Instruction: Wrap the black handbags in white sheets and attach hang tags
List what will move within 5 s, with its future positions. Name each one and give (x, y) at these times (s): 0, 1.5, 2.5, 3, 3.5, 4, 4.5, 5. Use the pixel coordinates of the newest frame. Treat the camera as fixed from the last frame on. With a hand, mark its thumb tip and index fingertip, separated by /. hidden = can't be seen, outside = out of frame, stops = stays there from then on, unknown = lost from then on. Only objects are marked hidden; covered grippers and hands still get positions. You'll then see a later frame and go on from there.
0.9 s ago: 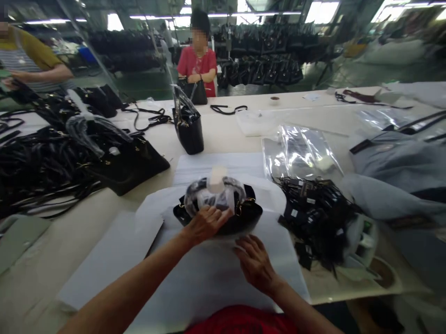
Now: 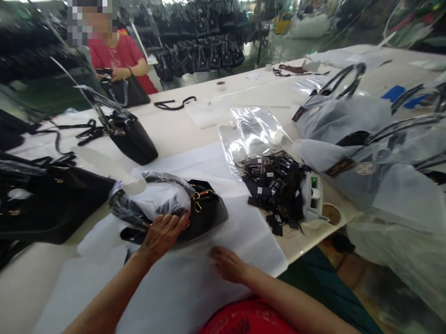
white wrapping sheet: (180, 262) (180, 262) (210, 250) (209, 253) (208, 255) (206, 257) (182, 262) (164, 233)
black handbag with plastic-wrapped handles: (174, 215) (177, 210) (184, 214) (186, 214) (186, 213) (186, 214) (181, 214) (158, 203)
left hand: (177, 222)/(189, 213) (177, 213)/(183, 212) (178, 212)/(183, 207) (179, 212)/(183, 207) (179, 212)/(184, 205) (178, 213)/(184, 207) (176, 214)/(181, 213) (157, 202)/(162, 204)
right hand: (213, 264)/(208, 257) (339, 224)/(335, 217) (212, 300)/(201, 287) (202, 288)/(197, 275) outside/(195, 295) (210, 311)/(195, 300) (195, 266)/(191, 269) (160, 204)/(157, 203)

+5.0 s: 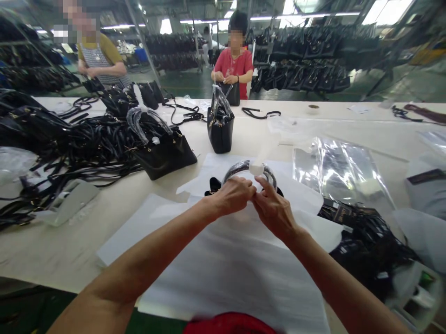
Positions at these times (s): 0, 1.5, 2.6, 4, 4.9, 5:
white wrapping sheet: (245, 221) (246, 205) (247, 202) (251, 203) (245, 205) (244, 205)
left hand: (246, 192)/(247, 195) (250, 203)/(253, 197) (236, 215)/(246, 208) (242, 223)/(255, 217) (237, 222)/(246, 212) (236, 222)/(246, 212)
right hand: (255, 196)/(249, 194) (251, 198)/(246, 200) (249, 220)/(239, 209) unknown

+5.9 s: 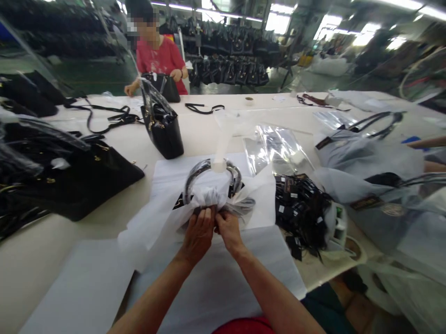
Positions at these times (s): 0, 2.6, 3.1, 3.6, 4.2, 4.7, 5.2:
black handbag with plastic-wrapped handles: (212, 199) (213, 208) stops
black hang tag with string: hidden (325, 185) (338, 180) (287, 220) (275, 225) (274, 227) (272, 227)
right hand: (215, 213)/(213, 221) (326, 181)/(323, 184) (339, 180)/(336, 179) (292, 212)/(288, 209) (277, 216)/(275, 216) (276, 218)/(272, 218) (280, 220)/(276, 218)

